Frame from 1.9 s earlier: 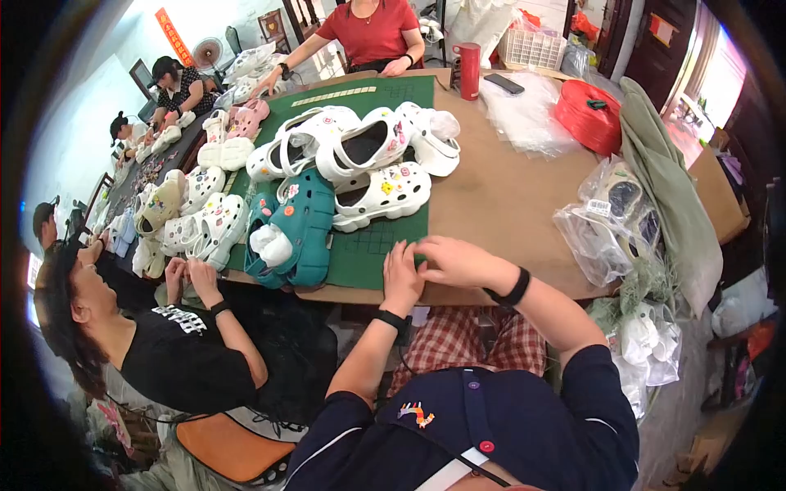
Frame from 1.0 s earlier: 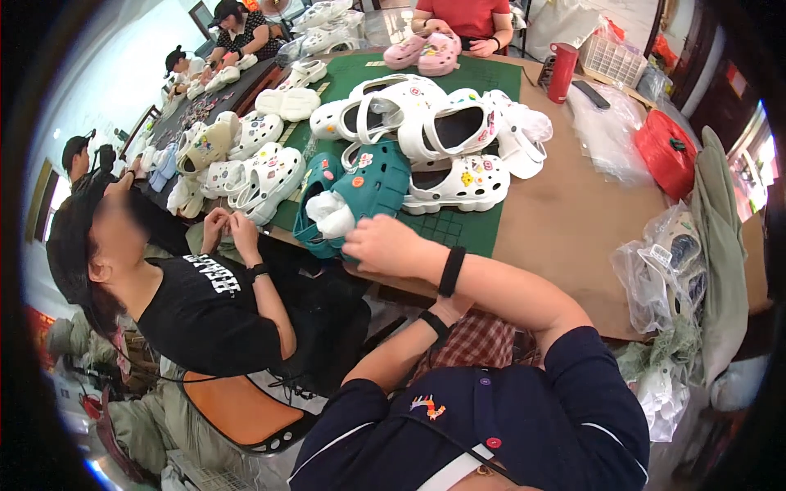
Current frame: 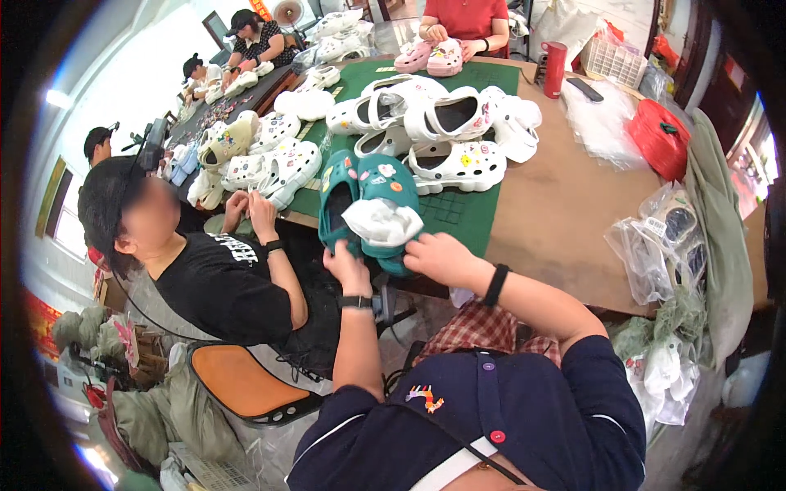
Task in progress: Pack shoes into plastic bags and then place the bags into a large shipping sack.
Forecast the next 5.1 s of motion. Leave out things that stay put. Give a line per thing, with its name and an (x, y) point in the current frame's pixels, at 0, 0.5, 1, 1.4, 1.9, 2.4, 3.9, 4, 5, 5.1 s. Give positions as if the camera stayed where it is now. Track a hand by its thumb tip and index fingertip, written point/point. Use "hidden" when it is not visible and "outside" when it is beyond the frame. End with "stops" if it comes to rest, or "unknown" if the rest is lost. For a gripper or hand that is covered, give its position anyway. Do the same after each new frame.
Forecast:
teal clog with charms: (339, 200) (519, 198) (579, 230) (573, 224) (575, 221) (584, 214) (577, 249) stops
teal clog with charms: (388, 209) (572, 229) (625, 242) (625, 242) (625, 242) (625, 242) (625, 242) (625, 242) (615, 236) (616, 237)
clear plastic bag: (382, 222) (570, 233) (630, 248) (608, 244) (634, 264) (709, 260) (579, 202) (576, 197) (495, 162) (515, 180)
left hand: (344, 240)/(339, 234) (488, 257)/(477, 232) (550, 283)/(547, 239) (574, 300)/(592, 281) (577, 290)/(595, 277) (584, 287)/(596, 262) (514, 222)/(523, 214) (499, 214)/(504, 210) (487, 230)/(486, 225) (494, 237)/(490, 231)
right hand: (421, 266)/(418, 263) (571, 298)/(570, 293) (634, 293)/(632, 284) (602, 264)/(617, 256) (635, 279)/(640, 259) (696, 308)/(705, 299) (651, 187)/(647, 185) (655, 191)/(651, 188) (586, 242)/(608, 241) (587, 228)/(613, 224)

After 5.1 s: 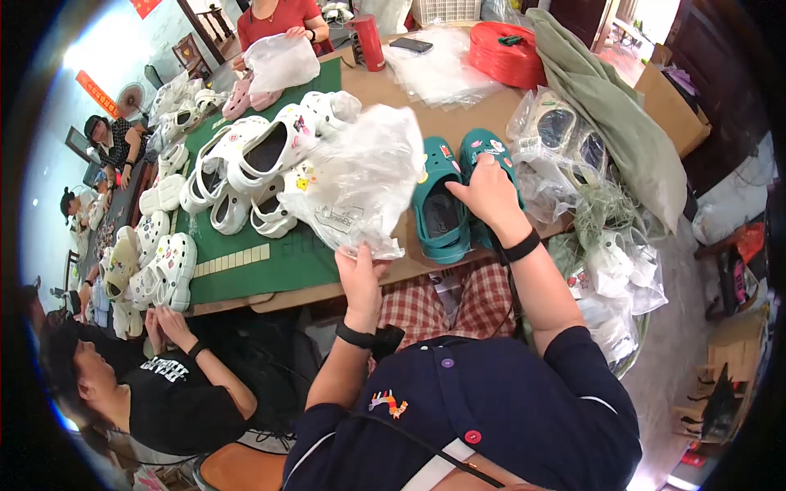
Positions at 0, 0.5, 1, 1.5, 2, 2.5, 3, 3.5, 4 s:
teal clog with charms: (438, 199) (448, 198) (524, 145) (455, 212) (539, 218) (489, 285) (486, 300) (469, 291) (474, 279)
teal clog with charms: (490, 182) (490, 178) (584, 118) (492, 177) (480, 135) (476, 223) (475, 236) (474, 224) (466, 216)
clear plastic bag: (359, 179) (386, 201) (411, 193) (396, 189) (418, 182) (416, 171) (415, 176) (402, 184) (384, 193)
left hand: (363, 244)/(358, 239) (392, 261)/(387, 257) (450, 268)/(445, 265) (407, 249)/(402, 242) (415, 216)/(406, 208) (424, 202)/(427, 204) (415, 206)/(414, 215) (409, 222)/(407, 223) (422, 232)/(422, 229)
right hand: (456, 186)/(484, 169) (465, 185)/(480, 179) (578, 148)/(570, 125) (486, 188)/(491, 185) (553, 190)/(537, 174) (511, 247)/(490, 239) (508, 261)/(496, 252) (495, 254)/(487, 241) (487, 238)/(487, 231)

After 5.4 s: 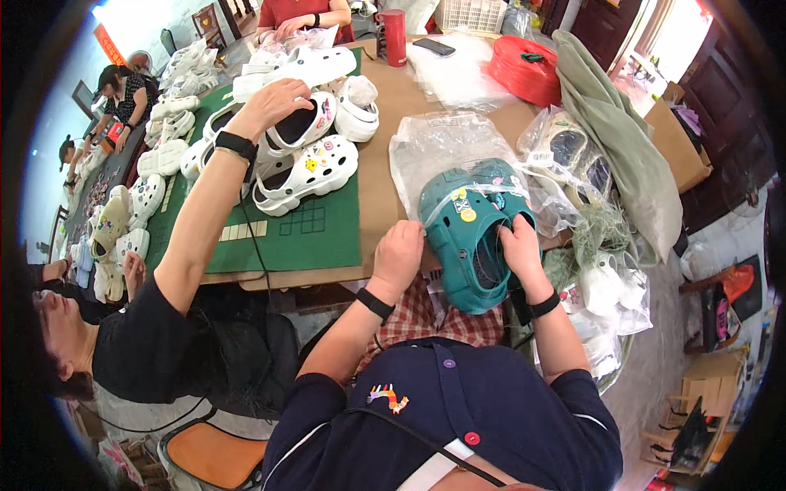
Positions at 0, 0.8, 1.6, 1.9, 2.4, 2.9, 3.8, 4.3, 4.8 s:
teal clog with charms: (463, 239) (453, 250) (443, 253) (440, 250) (441, 250) (434, 256) (417, 225) (434, 219) (440, 213)
teal clog with charms: (505, 206) (495, 215) (486, 205) (489, 210) (489, 210) (473, 203) (466, 193) (487, 192) (488, 185)
clear plastic bag: (452, 166) (433, 161) (423, 157) (419, 148) (417, 151) (407, 155) (431, 171) (443, 170) (438, 165)
left hand: (421, 231)/(417, 229) (440, 226)/(427, 218) (471, 229)/(467, 208) (494, 198)/(488, 199) (484, 225)/(490, 214) (499, 194)/(495, 189) (506, 231)/(508, 225) (495, 233)/(496, 218) (445, 238)/(440, 231)
right hand: (500, 228)/(508, 226) (481, 235)/(491, 234) (469, 233)/(478, 231) (463, 235)/(469, 227) (461, 233)/(468, 228) (455, 232)/(463, 224) (454, 240)/(451, 226) (471, 222)/(475, 209) (481, 209)/(485, 197)

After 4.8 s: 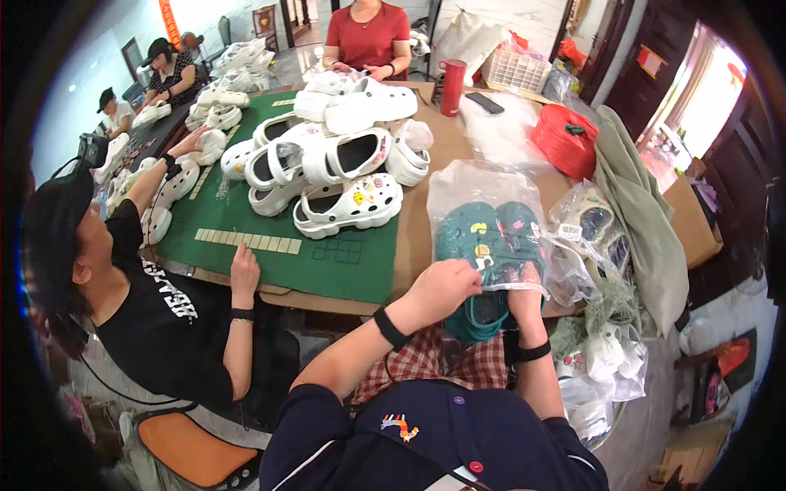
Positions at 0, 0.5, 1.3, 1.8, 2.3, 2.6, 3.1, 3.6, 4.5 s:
teal clog with charms: (472, 268) (474, 258) (516, 252) (492, 253) (453, 247) (450, 246) (448, 241) (447, 236) (443, 242)
teal clog with charms: (521, 249) (514, 249) (554, 259) (524, 258) (507, 245) (506, 248) (501, 245) (499, 227) (496, 232)
clear plastic bag: (485, 225) (483, 217) (513, 198) (487, 195) (478, 223) (481, 221) (477, 222) (478, 230) (473, 232)
left hand: (479, 293)/(475, 286) (439, 279)/(436, 258) (473, 274)/(470, 265) (470, 264)/(466, 256) (425, 293)/(421, 274) (436, 301)/(425, 262) (492, 316)/(515, 279) (497, 274)/(506, 236) (409, 273)/(410, 259)
right hand: (511, 271)/(516, 259) (510, 258)/(509, 250) (546, 265)/(532, 249) (524, 252)/(504, 246) (484, 250)/(502, 238) (486, 299)/(503, 275) (519, 280)/(525, 269) (506, 308)/(509, 304) (430, 313)/(428, 306)

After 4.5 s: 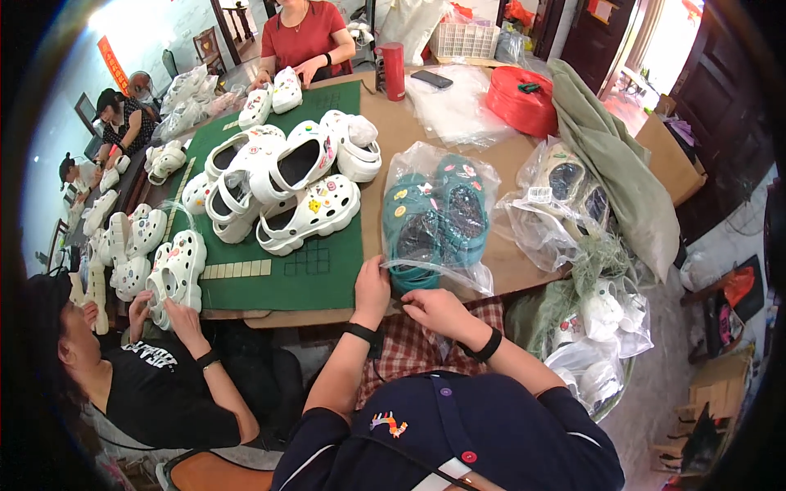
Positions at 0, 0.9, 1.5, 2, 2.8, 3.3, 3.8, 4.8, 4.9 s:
teal clog with charms: (411, 231) (417, 196) (419, 222) (419, 239) (654, 346) (565, 358) (566, 343) stops
teal clog with charms: (462, 210) (468, 197) (478, 236) (468, 250) (688, 375) (596, 332) (587, 327) stops
clear plastic bag: (438, 215) (442, 206) (453, 243) (451, 258) (645, 365) (583, 349) (601, 346) stops
left hand: (383, 269)/(381, 254) (406, 261)/(395, 231) (371, 249)/(363, 233) (391, 263)/(398, 254) (544, 334)/(547, 330) (516, 311)/(512, 312) (513, 313)/(525, 315) (364, 279)/(350, 260) (366, 279)/(352, 261)
right hand: (409, 306)/(407, 298) (506, 248)/(511, 238) (504, 259)/(516, 253) (466, 268)/(483, 258) (665, 421)/(663, 410) (609, 334)/(607, 314) (587, 319)/(599, 283) (385, 264)/(387, 236) (386, 265)/(388, 237)

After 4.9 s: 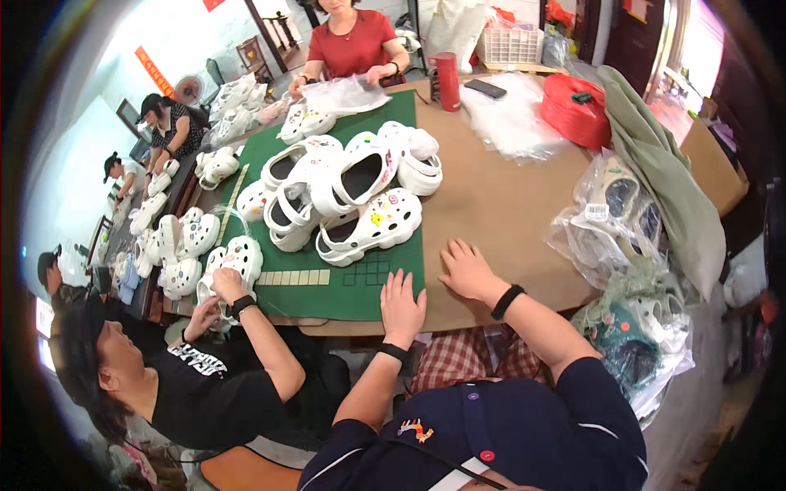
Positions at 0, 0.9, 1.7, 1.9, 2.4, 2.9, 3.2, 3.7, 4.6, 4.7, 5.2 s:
white clog with charms: (355, 176) (349, 173) (551, 225) (539, 240) (534, 256) stops
white clog with charms: hidden hidden (460, 257) (467, 248) (470, 251) (477, 251) (480, 253) stops
clear plastic bag: hidden hidden hidden (476, 244) (478, 254) (504, 243) (534, 219) (513, 251) (520, 183) stops
left hand: (422, 292)/(410, 274) (422, 289)/(409, 274) (442, 246)/(455, 244) (456, 234)/(460, 236) (482, 284)/(444, 247) (485, 281)/(454, 241) (491, 277)/(445, 219) (426, 244)/(431, 228) (478, 200)/(446, 153) (463, 182)/(437, 149) (462, 205)/(452, 188)
right hand: (443, 278)/(445, 251) (324, 183)/(337, 169) (555, 291)/(557, 275) (544, 297)/(547, 287) (496, 259)/(497, 241) (535, 238)/(527, 229) (579, 208)/(561, 195) (601, 199)/(593, 202) (596, 207)/(589, 209) (602, 208)/(594, 208) (553, 231)/(545, 220)

